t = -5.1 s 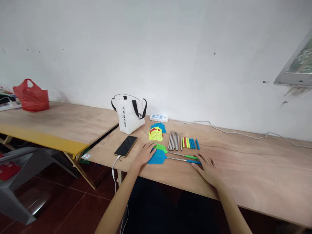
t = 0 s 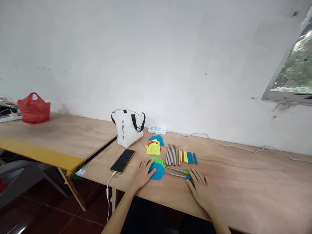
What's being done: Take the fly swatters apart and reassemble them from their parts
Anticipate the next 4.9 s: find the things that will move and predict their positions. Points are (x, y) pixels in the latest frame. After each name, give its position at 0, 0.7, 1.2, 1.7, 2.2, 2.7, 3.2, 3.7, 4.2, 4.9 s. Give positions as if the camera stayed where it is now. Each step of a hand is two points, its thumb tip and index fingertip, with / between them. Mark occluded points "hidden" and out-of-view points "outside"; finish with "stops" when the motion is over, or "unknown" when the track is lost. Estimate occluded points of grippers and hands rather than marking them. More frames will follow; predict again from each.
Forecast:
pair of blue and green fly swatters: (169, 172) (168, 174) (168, 172) (188, 155) (227, 170) (226, 166) (228, 169) stops
left hand: (154, 170)/(154, 162) (153, 166)/(151, 159) (151, 165)/(148, 155) (154, 166)/(154, 160) (156, 169)/(158, 167) (156, 169)/(158, 168) (156, 169)/(158, 168) (159, 159)/(157, 150) (160, 150)/(153, 141) (158, 151)/(151, 141)
right hand: (189, 180)/(188, 171) (189, 183)/(187, 181) (188, 184)/(184, 177) (206, 176)/(203, 171) (240, 187)/(241, 186) (243, 183)/(242, 186) unknown

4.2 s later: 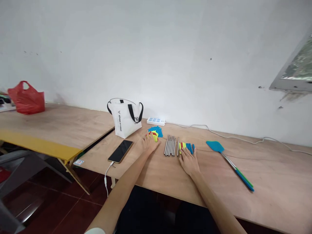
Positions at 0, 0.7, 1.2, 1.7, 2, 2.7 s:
yellow and red swatter heads: (153, 137) (151, 140) (150, 147) (150, 158) (147, 156) (143, 155)
yellow and red handle grips: (181, 147) (181, 147) (182, 157) (186, 166) (191, 167) (193, 167)
left hand: (159, 141)/(151, 132) (157, 142)/(149, 132) (154, 153)/(151, 140) (151, 162)/(157, 153) (149, 160)/(156, 152) (180, 160)/(179, 152)
right hand: (181, 155)/(179, 150) (182, 156)/(179, 151) (183, 166)/(179, 160) (189, 173)/(184, 166) (196, 174)/(191, 170) (200, 172)/(195, 166)

